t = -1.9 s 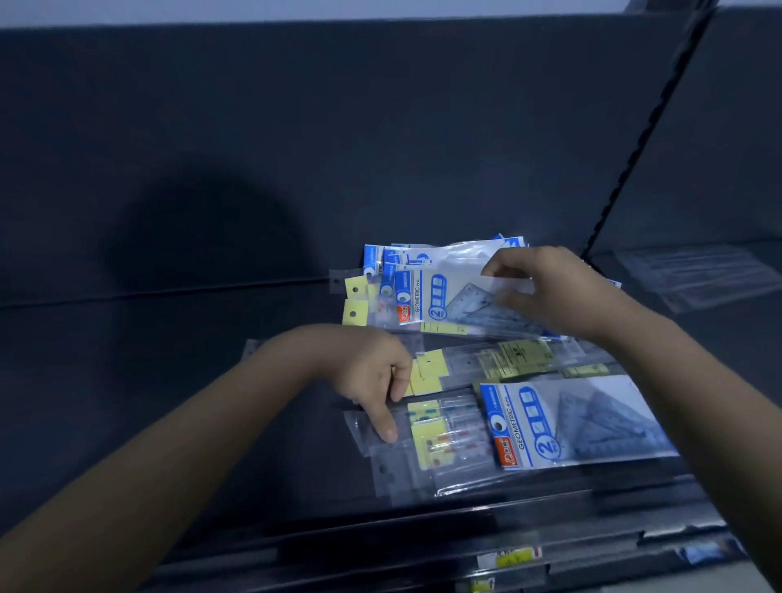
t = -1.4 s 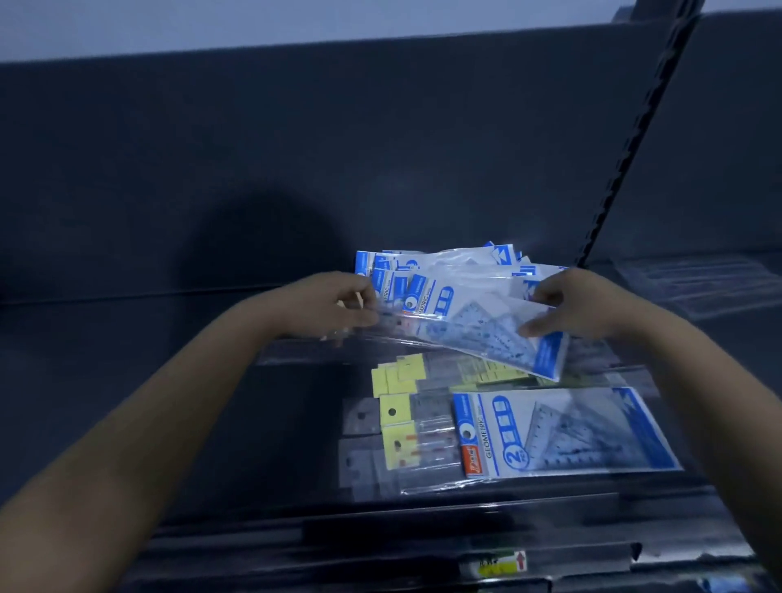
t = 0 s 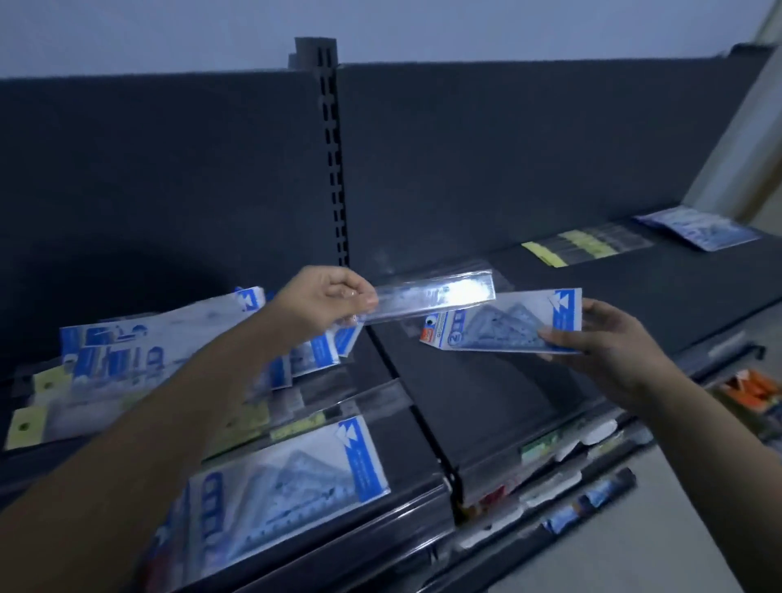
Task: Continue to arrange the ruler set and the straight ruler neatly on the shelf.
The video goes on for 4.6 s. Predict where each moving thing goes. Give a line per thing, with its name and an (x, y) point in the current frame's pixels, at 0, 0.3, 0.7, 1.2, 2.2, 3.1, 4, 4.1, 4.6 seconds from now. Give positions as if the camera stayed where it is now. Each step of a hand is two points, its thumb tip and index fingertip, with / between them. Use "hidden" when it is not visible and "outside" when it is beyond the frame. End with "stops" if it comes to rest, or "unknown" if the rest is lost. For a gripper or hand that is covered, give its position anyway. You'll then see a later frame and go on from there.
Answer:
blue and white triangle ruler set pack: (501, 322) (549, 351) (531, 339) (507, 329) (504, 325) (767, 231) (713, 239) (710, 235) (728, 225)
clear straight ruler in plastic sleeve: (422, 296) (451, 301) (457, 300) (461, 306) (465, 298) (451, 309) stops
left hand: (374, 300)/(371, 301) (434, 299)/(426, 303) (451, 313)/(431, 303) (441, 316)/(437, 298) (449, 289)/(448, 289) (748, 231)/(748, 221) (705, 239)/(685, 225) (700, 236)/(680, 221) (727, 227)/(692, 212)
right hand: (543, 336)/(544, 312) (601, 355)/(582, 326) (560, 316)/(555, 302) (531, 306)/(541, 301) (527, 283)/(533, 284) outside (738, 235)/(717, 216) (735, 231)/(714, 212) (746, 223)/(726, 201)

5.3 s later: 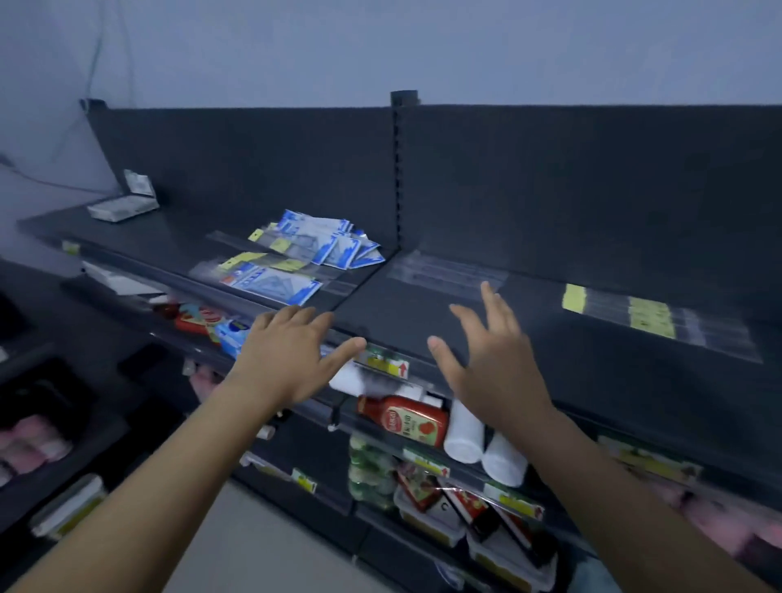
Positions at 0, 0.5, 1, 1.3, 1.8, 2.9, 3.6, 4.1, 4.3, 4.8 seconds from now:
straight ruler with yellow label: (283, 245) (283, 245) (283, 245) (283, 246) (279, 229) (237, 215) (233, 210) (271, 231) (302, 247) (402, 289)
clear straight ruler in plastic sleeve: (238, 245) (238, 245) (238, 245) (238, 245) (238, 245) (262, 258) (264, 232) (284, 252) (307, 267) (385, 314)
left hand: (361, 342)/(333, 310) (257, 274)/(247, 258) (258, 245)/(260, 239) (258, 244)/(268, 235) (276, 227)/(278, 230) (231, 212)/(240, 210) (227, 208)/(229, 205) (261, 225)/(268, 222) (289, 239)/(296, 238) (387, 279)/(396, 276)
right hand: (432, 342)/(450, 306) (294, 270)/(315, 252) (284, 245)/(302, 238) (294, 252)/(303, 245) (293, 227)/(294, 223) (248, 251)/(264, 247) (252, 218)/(260, 213) (278, 234)/(295, 233) (312, 257)/(315, 258) (400, 314)/(413, 318)

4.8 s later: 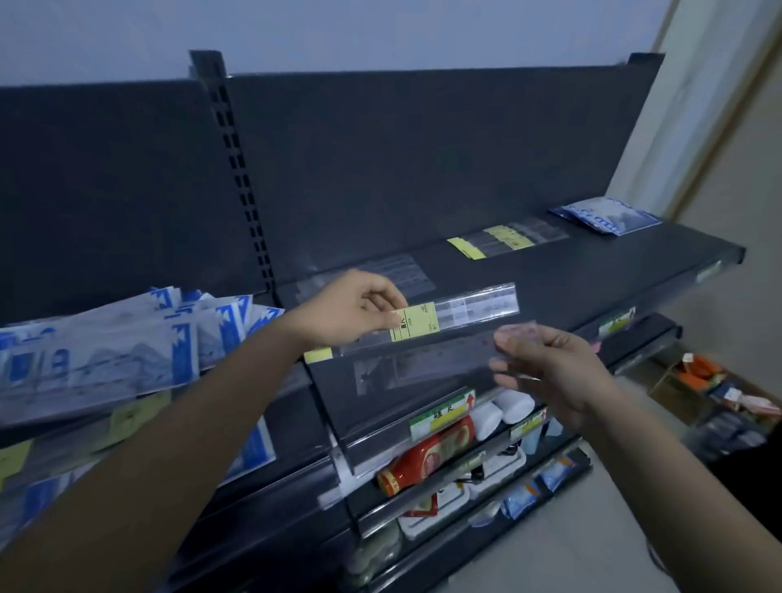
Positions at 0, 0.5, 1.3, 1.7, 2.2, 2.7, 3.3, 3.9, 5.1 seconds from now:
straight ruler with yellow label: (414, 322) (473, 252) (522, 245) (522, 245) (517, 246) stops
clear straight ruler in plastic sleeve: (442, 359) (499, 264) (546, 259) (543, 268) (544, 264) (546, 249) (403, 286) (387, 301) (384, 305)
blue and white triangle ruler set pack: hidden hidden hidden hidden hidden hidden (133, 355) (133, 355) (91, 369)
clear straight ruler in plastic sleeve: hidden hidden hidden hidden hidden hidden (82, 375) (82, 375) outside
left hand: (403, 321)/(406, 311) (461, 245)/(468, 243) (514, 241)/(510, 241) (512, 249)/(507, 242) (509, 248)/(501, 241) (536, 240)/(526, 239) (380, 299)/(374, 280) (355, 310)/(354, 303) outside
right hand: (499, 342)/(496, 339) (541, 249)/(537, 248) (566, 248)/(559, 242) (571, 252)/(559, 234) (572, 246)/(549, 227) (575, 229)/(554, 217) (443, 269)/(440, 261) (422, 288)/(419, 284) (146, 367)/(191, 328)

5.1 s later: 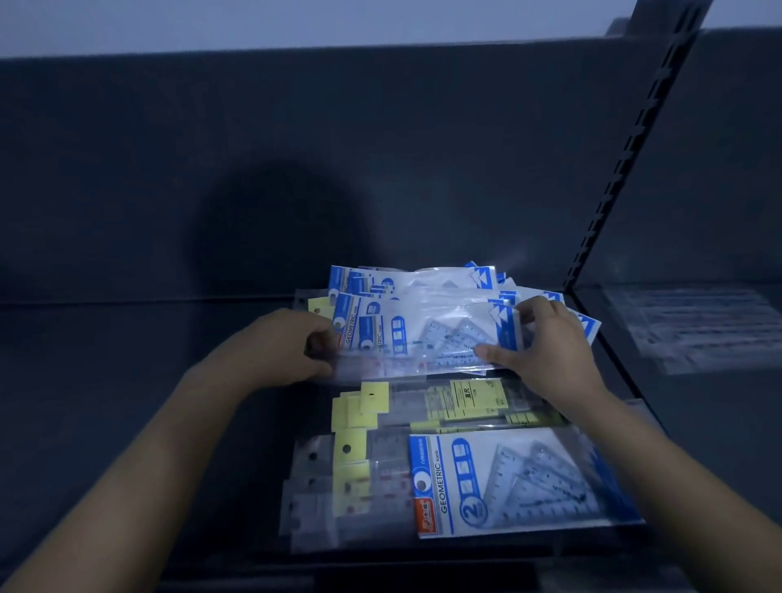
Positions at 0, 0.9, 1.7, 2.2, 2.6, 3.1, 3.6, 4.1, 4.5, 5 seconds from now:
blue and white triangle ruler set pack: (434, 334) (541, 326) (577, 365) outside outside outside outside outside outside outside
blue and white triangle ruler set pack: (409, 308) (403, 324) (539, 292) outside outside outside outside outside outside outside
left hand: (329, 373)/(333, 356) (406, 342)/(392, 319) (509, 286)/(515, 286) (768, 339)/(761, 334) outside outside outside outside outside outside
right hand: (475, 347)/(513, 318) (574, 329)/(573, 315) (630, 380)/(625, 352) outside outside outside outside outside outside outside

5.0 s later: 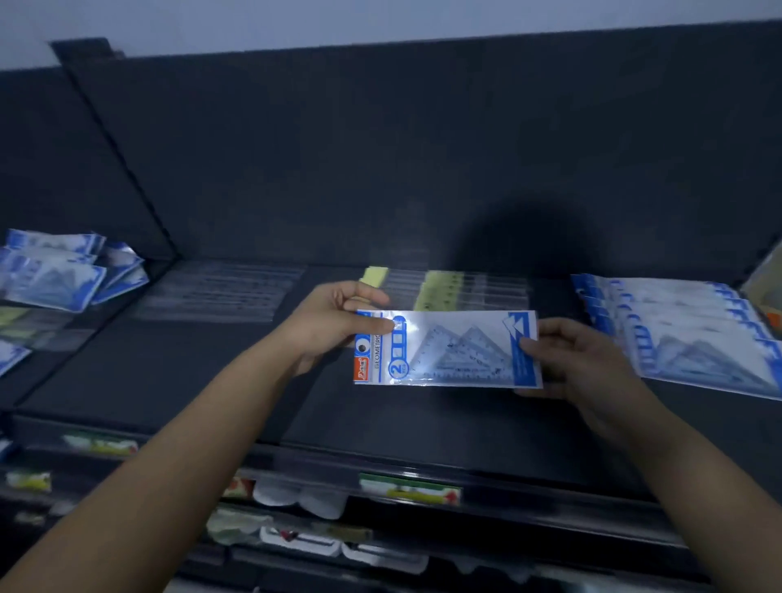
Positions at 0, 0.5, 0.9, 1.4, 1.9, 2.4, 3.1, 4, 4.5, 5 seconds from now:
blue and white triangle ruler set pack: (447, 348) (443, 351) (652, 368) (686, 378) (720, 378) stops
blue and white triangle ruler set pack: (49, 284) (49, 284) (49, 284) (49, 284) (49, 284) (49, 284) (49, 284) (32, 262) (69, 272) (53, 272)
blue and white triangle ruler set pack: hidden hidden hidden hidden hidden hidden hidden outside (4, 273) (8, 269)
left hand: (390, 332)/(389, 308) (385, 326)/(382, 304) (577, 340)/(574, 314) (611, 340)/(599, 317) (430, 324)/(388, 292) (52, 347)/(48, 327) (44, 284)/(38, 259) (40, 290)/(63, 265) (43, 293)/(64, 261) (16, 272)/(15, 259)
right hand: (519, 340)/(519, 335) (518, 350)/(522, 347) (759, 369)/(775, 365) outside (535, 340)/(549, 287) (172, 333)/(196, 284) (75, 291)/(102, 265) (68, 252)/(60, 257) (116, 259)/(124, 263) (79, 282)/(95, 266)

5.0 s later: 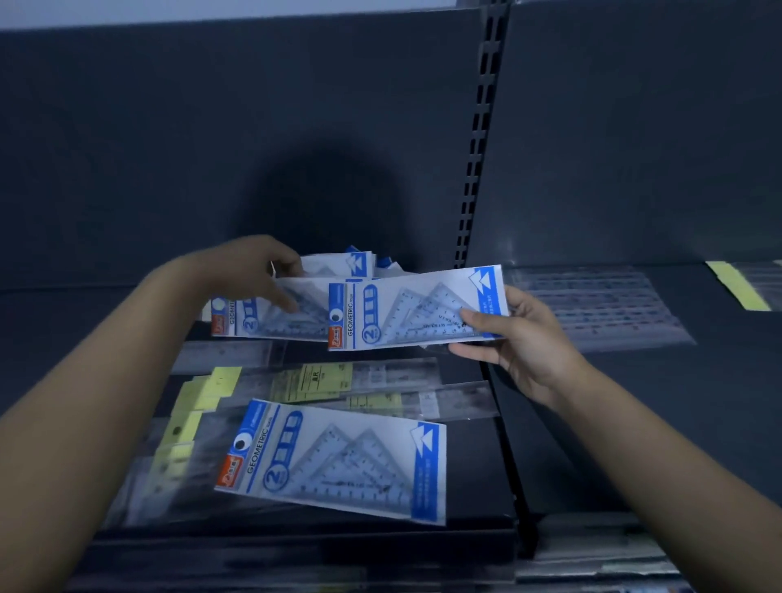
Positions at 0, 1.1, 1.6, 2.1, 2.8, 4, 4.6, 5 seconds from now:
blue and white triangle ruler set pack: (418, 309) outside outside outside outside hidden hidden hidden
blue and white triangle ruler set pack: (293, 309) outside outside outside outside hidden hidden hidden
left hand: (295, 313)/(294, 295) outside outside outside outside outside/(764, 361) (481, 378)/(382, 352) (353, 323)/(287, 298)
right hand: (459, 319)/(458, 295) outside outside outside outside outside (559, 350)/(537, 296) (417, 333)/(412, 281)

